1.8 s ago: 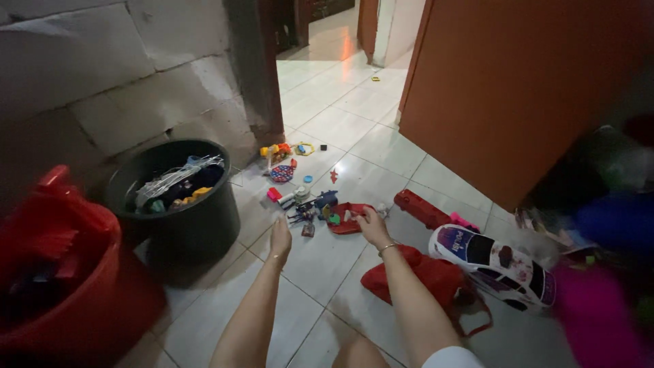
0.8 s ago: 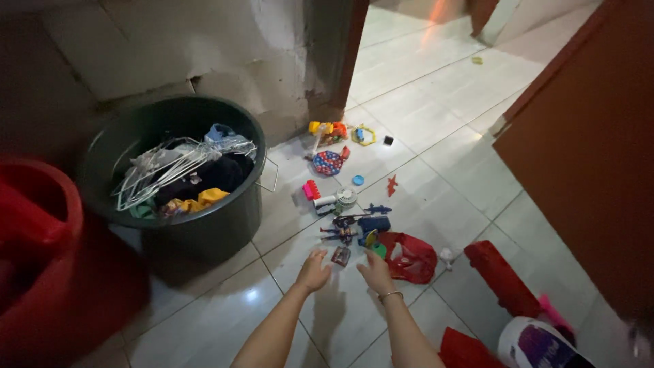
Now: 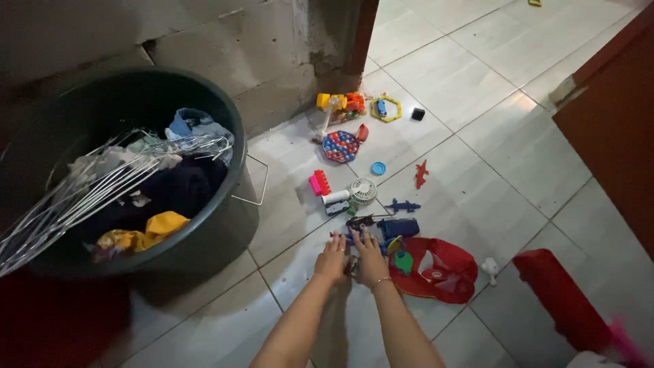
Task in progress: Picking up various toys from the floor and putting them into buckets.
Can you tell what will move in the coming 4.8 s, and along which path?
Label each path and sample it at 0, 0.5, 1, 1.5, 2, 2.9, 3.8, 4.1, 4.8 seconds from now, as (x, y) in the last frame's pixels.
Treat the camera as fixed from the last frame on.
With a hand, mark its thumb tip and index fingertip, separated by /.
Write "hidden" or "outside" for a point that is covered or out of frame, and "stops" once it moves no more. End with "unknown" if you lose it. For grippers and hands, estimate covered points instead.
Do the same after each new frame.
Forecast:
blue and red action figure: (348, 240) (349, 244) (347, 277) (336, 303) outside hidden outside stops
left hand: (347, 275)/(341, 235) (338, 261)/(338, 251) (335, 282)/(336, 287) (330, 319)/(324, 304) outside unknown
right hand: (355, 277)/(354, 230) (352, 282)/(353, 238) (342, 298)/(349, 271) (336, 343)/(346, 294) outside unknown

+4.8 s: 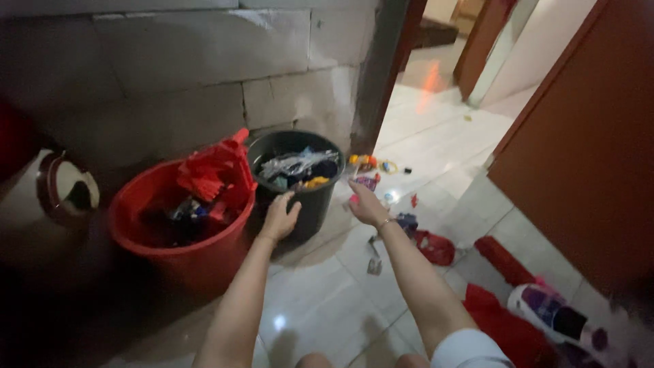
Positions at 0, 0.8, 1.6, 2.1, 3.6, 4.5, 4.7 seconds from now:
dark blue toy truck: (407, 223) (407, 223) (401, 229) (400, 219) (193, 165) (168, 187) (170, 186)
left hand: (296, 200)/(291, 190) (382, 205)/(379, 205) (392, 224)/(392, 227) (394, 219)/(398, 222) (188, 171)/(184, 169) (165, 182)/(157, 183) (166, 185)/(154, 187)
right hand: (351, 200)/(350, 181) (427, 193)/(427, 184) (409, 220)/(408, 215) (407, 209)/(402, 205) (207, 169)/(200, 153) (181, 189)/(182, 192) (183, 189)/(186, 193)

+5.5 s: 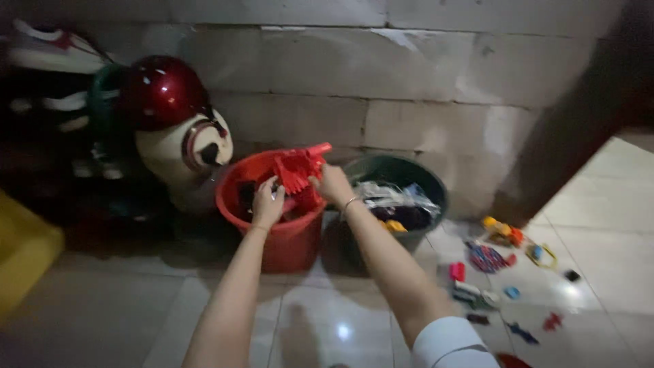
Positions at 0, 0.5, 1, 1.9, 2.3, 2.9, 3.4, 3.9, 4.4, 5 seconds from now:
dark blue toy truck: (271, 189) (270, 202) stops
white handheld fan: (486, 302) (486, 302) (486, 302) (486, 302) (478, 298) (475, 303) (467, 313) (487, 316) (511, 260) (343, 209)
left hand: (282, 186)/(276, 176) (408, 210)/(403, 200) (464, 243)/(460, 233) (459, 313)/(456, 300) (461, 305)/(468, 294) (463, 299)/(461, 297) (453, 318)/(445, 311) (464, 309)/(457, 304) (480, 264)/(473, 256) (312, 211)/(307, 205)
right hand: (311, 178)/(323, 173) (480, 218)/(490, 217) (548, 267)/(557, 272) (495, 322)/(502, 304) (491, 313)/(488, 291) (487, 317)/(483, 298) (489, 326)/(481, 310) (500, 328)/(500, 303) (537, 279)/(530, 253) (361, 230)/(352, 198)

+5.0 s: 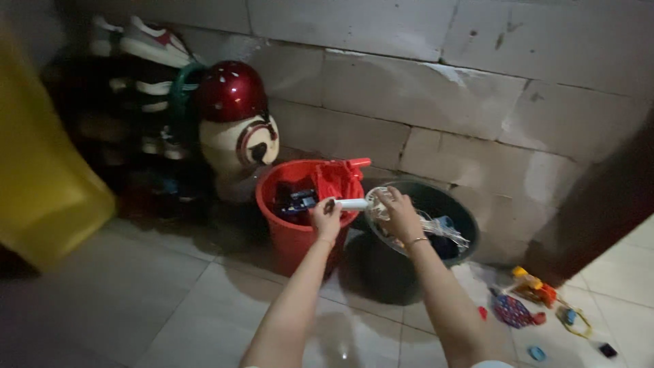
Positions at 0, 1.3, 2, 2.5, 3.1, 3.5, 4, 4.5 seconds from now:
white handheld fan: (366, 204) (300, 196) stops
left hand: (339, 203)/(335, 198) (301, 219)/(293, 197) (302, 199)/(287, 191) (300, 200)/(283, 189) (300, 219)/(286, 202) (312, 241)/(300, 236) (449, 298)/(446, 279) (469, 333)/(466, 320)
right hand: (379, 221)/(376, 192) (302, 204)/(309, 194) (301, 201)/(314, 190) (304, 202)/(316, 186) (325, 232)/(320, 215) (371, 247)/(367, 239) (533, 320)/(544, 304) (524, 349)/(532, 338)

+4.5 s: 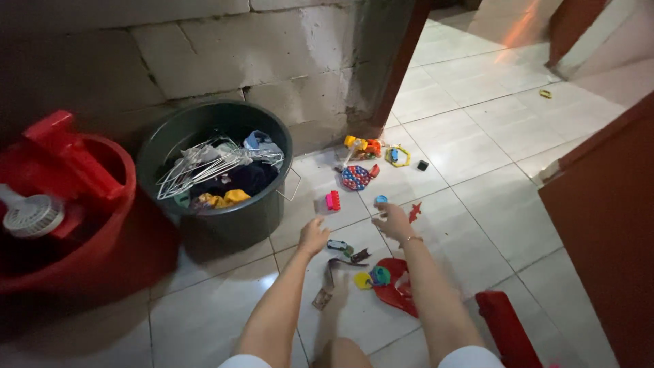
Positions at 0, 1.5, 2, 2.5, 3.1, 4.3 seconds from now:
small silver toy car: (336, 245) (346, 246) (343, 232) (304, 200) (141, 205) (78, 230)
left hand: (330, 229)/(323, 218) (335, 237)/(338, 238) (332, 227)/(330, 225) (289, 206)/(285, 202) (101, 224)/(98, 219) (38, 249)/(21, 243)
right hand: (372, 220)/(375, 205) (352, 237)/(352, 229) (349, 230)/(348, 217) (312, 222)/(310, 204) (101, 259)/(93, 238) (46, 245)/(48, 233)

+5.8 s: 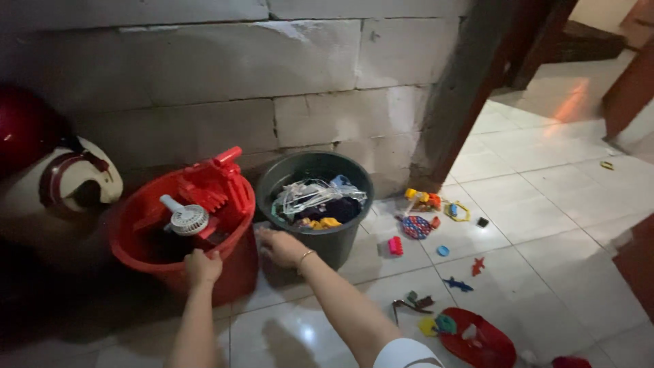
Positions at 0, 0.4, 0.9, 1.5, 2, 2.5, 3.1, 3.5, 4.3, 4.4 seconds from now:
pink and red toy block: (394, 245) (394, 245) (394, 245) (394, 245) (394, 245) (401, 239) (410, 217) (410, 205) (276, 192) (258, 200)
left hand: (217, 251)/(200, 251) (349, 230)/(342, 229) (415, 232)/(408, 216) (403, 240)/(396, 231) (387, 230)/(387, 237) (396, 236)/(400, 242) (407, 216)/(406, 217) (407, 208)/(404, 205) (267, 202)/(268, 194) (249, 207)/(250, 199)
right hand: (262, 251)/(255, 233) (360, 218)/(356, 202) (452, 217)/(457, 203) (422, 226)/(424, 217) (412, 234)/(412, 233) (406, 242)/(405, 240) (417, 223)/(415, 219) (423, 209)/(417, 204) (293, 192)/(285, 184) (275, 199)/(265, 192)

